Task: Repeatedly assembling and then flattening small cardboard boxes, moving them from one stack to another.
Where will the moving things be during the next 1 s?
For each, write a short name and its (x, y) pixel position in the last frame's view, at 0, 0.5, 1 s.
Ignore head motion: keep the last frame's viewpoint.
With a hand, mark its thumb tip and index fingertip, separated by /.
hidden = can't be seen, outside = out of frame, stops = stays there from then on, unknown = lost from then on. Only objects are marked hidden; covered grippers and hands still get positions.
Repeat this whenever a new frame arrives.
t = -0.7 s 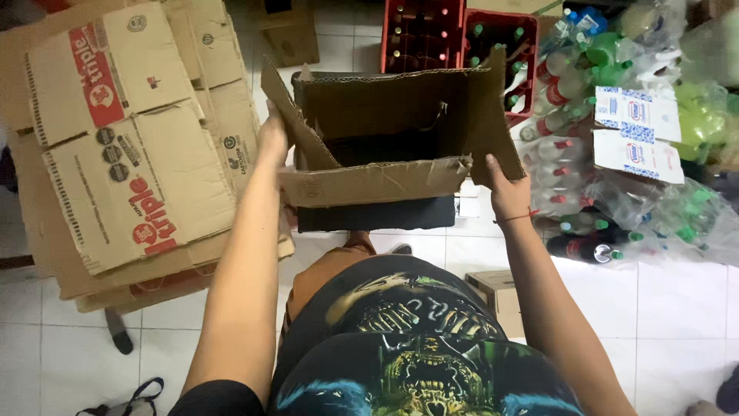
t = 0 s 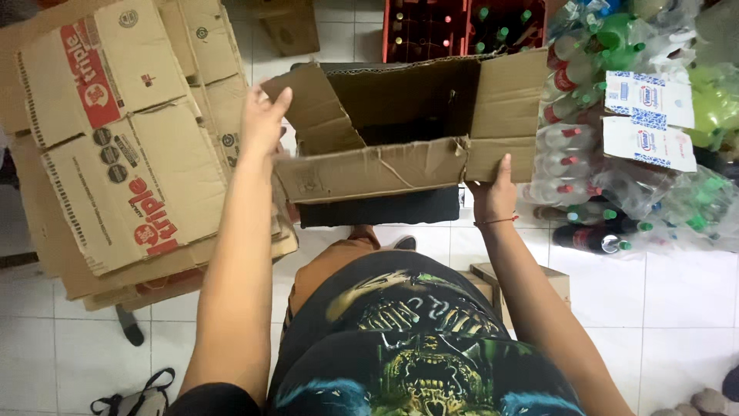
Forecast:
left hand: (291, 91)/(257, 87) (286, 99)/(314, 94) (356, 127)/(351, 145)
right hand: (508, 153)/(496, 153) (439, 191)/(459, 168) (347, 174)/(382, 136)

